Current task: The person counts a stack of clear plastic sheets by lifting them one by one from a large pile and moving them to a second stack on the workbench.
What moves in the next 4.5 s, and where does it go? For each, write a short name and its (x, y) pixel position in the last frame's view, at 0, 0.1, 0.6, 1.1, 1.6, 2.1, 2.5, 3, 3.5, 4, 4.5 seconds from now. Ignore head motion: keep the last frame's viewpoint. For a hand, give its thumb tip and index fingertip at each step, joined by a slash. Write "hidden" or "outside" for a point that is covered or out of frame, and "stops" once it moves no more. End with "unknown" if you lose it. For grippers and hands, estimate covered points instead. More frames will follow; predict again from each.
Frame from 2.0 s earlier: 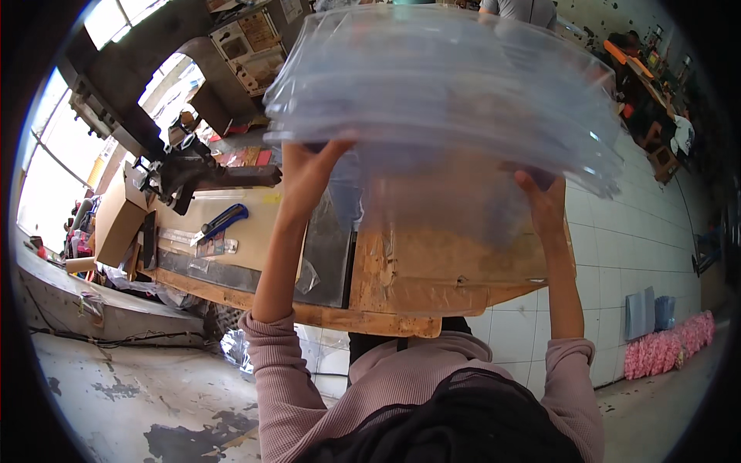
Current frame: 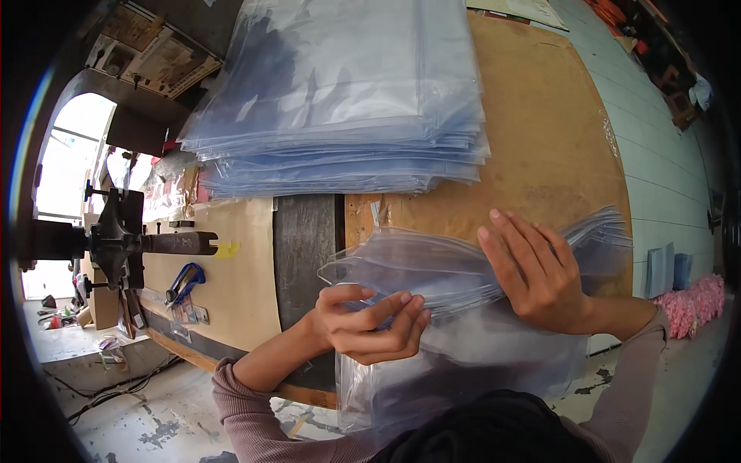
left hand: (412, 311)/(410, 322) (412, 310)/(410, 321) (418, 306)/(414, 315) (417, 302)/(417, 316) (418, 303)/(418, 316) (405, 287)/(389, 282) (398, 338)/(383, 283) (364, 283)/(367, 250) (360, 302)/(371, 270) (366, 287)/(376, 251) (367, 323)/(384, 288)
right hand: (504, 256)/(486, 230) (506, 257)/(482, 230) (502, 259)/(472, 237) (509, 255)/(481, 224) (498, 275)/(469, 253) (503, 285)/(482, 274) (511, 270)/(507, 264) (508, 274)/(505, 273) (508, 277)/(504, 277) (504, 275)/(497, 272) (503, 280)/(506, 284)

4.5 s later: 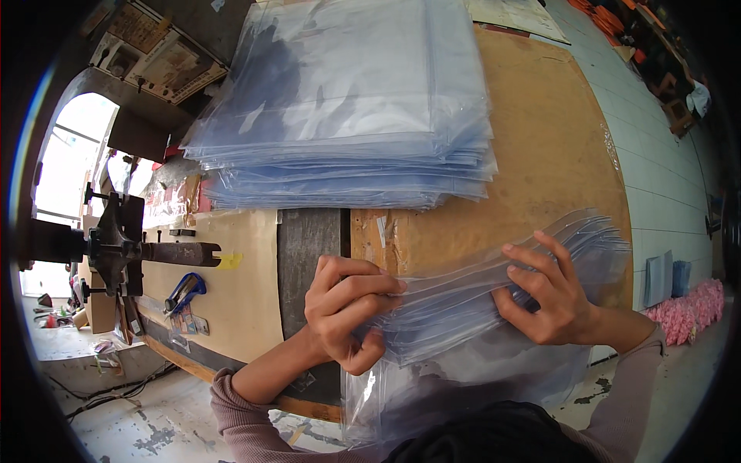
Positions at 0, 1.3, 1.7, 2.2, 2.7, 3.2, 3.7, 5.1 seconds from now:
left hand: (372, 338)/(390, 304) (164, 342)/(158, 332) (152, 351)/(145, 346) (141, 301)/(123, 301) (142, 293)/(118, 283) (141, 292)/(122, 277) stops
right hand: (507, 294)/(510, 298) (504, 273)/(518, 236) (516, 274)/(524, 237) (523, 264)/(526, 232) stops

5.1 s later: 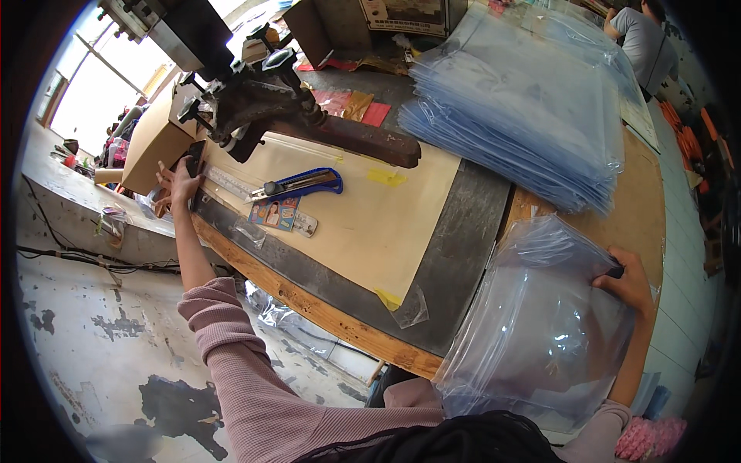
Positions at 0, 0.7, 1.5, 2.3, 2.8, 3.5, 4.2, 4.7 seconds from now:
small stack of clear plastic sheets: (538, 322) (535, 321) (539, 324) (590, 373) (557, 349) (565, 323) stops
left hand: (200, 177)/(189, 156) (201, 179)/(178, 162) (202, 181)/(180, 172) (369, 211)/(373, 195) (502, 313)/(515, 271) (536, 303)/(547, 306) (539, 308)/(557, 304) (540, 344)/(542, 336)
right hand: (595, 287)/(600, 267) (593, 286)/(598, 267) (597, 290)/(607, 270) (636, 406)/(632, 407) (520, 426)/(531, 425) (580, 314)/(588, 305) (588, 311)/(588, 318) (583, 323)/(584, 329)

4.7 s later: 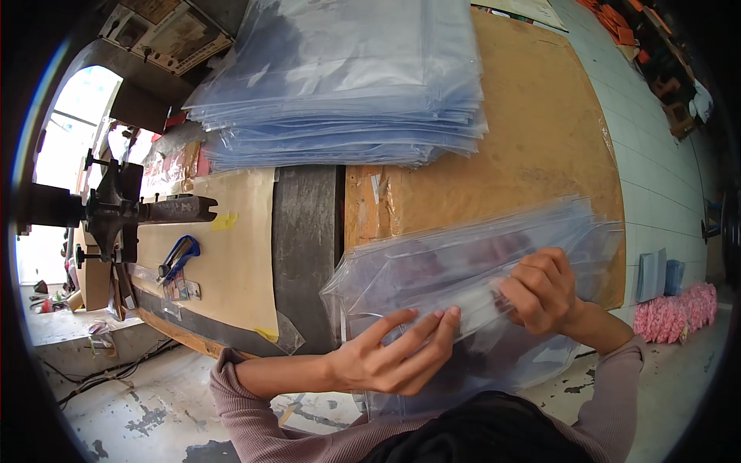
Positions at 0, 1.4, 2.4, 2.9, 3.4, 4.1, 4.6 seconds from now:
left hand: (444, 333)/(443, 325) (403, 297)/(388, 293) (394, 303)/(408, 295) (402, 293)/(401, 248) (400, 314)/(419, 290) (378, 261)/(384, 228) (387, 336)/(413, 313)
right hand: (508, 285)/(510, 293) (502, 279)/(517, 283) (506, 282)/(504, 290) (505, 285)/(499, 296) (504, 285)/(500, 295) (502, 292)/(492, 302) (499, 286)/(505, 295)

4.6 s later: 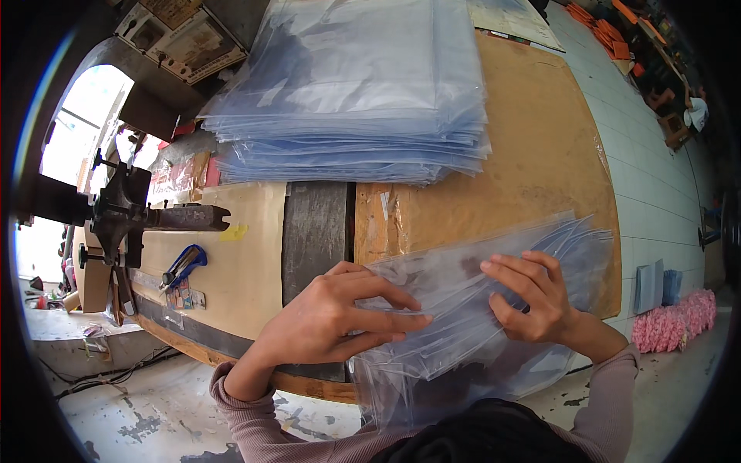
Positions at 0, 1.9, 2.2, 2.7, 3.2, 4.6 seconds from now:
small stack of clear plastic sheets: (470, 315) (474, 328) (479, 329) (501, 306) (553, 296) (539, 280)
left hand: (396, 346)/(421, 324) (379, 362)/(339, 315) (381, 357)/(373, 317) (426, 347)/(352, 209) (464, 286)/(442, 239) (482, 324)/(443, 256)
right hand: (501, 298)/(506, 306) (566, 300)/(599, 263) (584, 283)/(593, 247) (616, 295)/(615, 255) (593, 342)/(588, 329) (622, 356)/(600, 328)

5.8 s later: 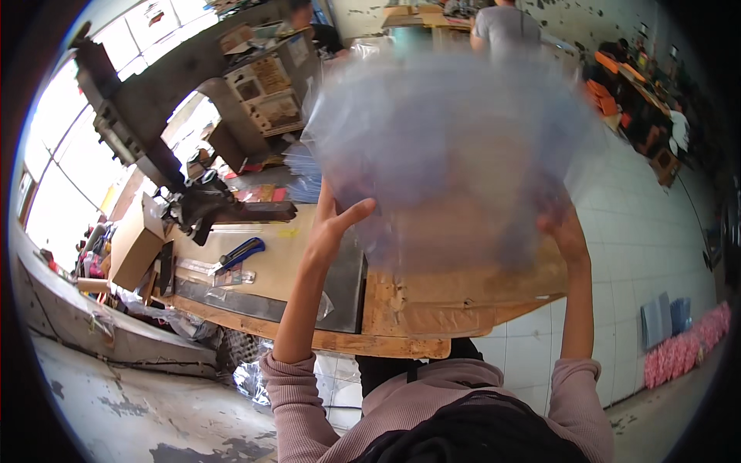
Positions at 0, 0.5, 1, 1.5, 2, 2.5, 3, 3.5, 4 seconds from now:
small stack of clear plastic sheets: (449, 162) (451, 164) (437, 301) (434, 298) (435, 292) stops
left hand: (372, 199)/(352, 161) (376, 196)/(369, 179) (375, 288)/(360, 279) (377, 283)/(353, 283) (379, 296)/(351, 295) stops
right hand: (534, 213)/(538, 172) (519, 219)/(535, 189) (513, 297)/(509, 282) (509, 285)/(504, 273) (511, 291)/(508, 278) stops

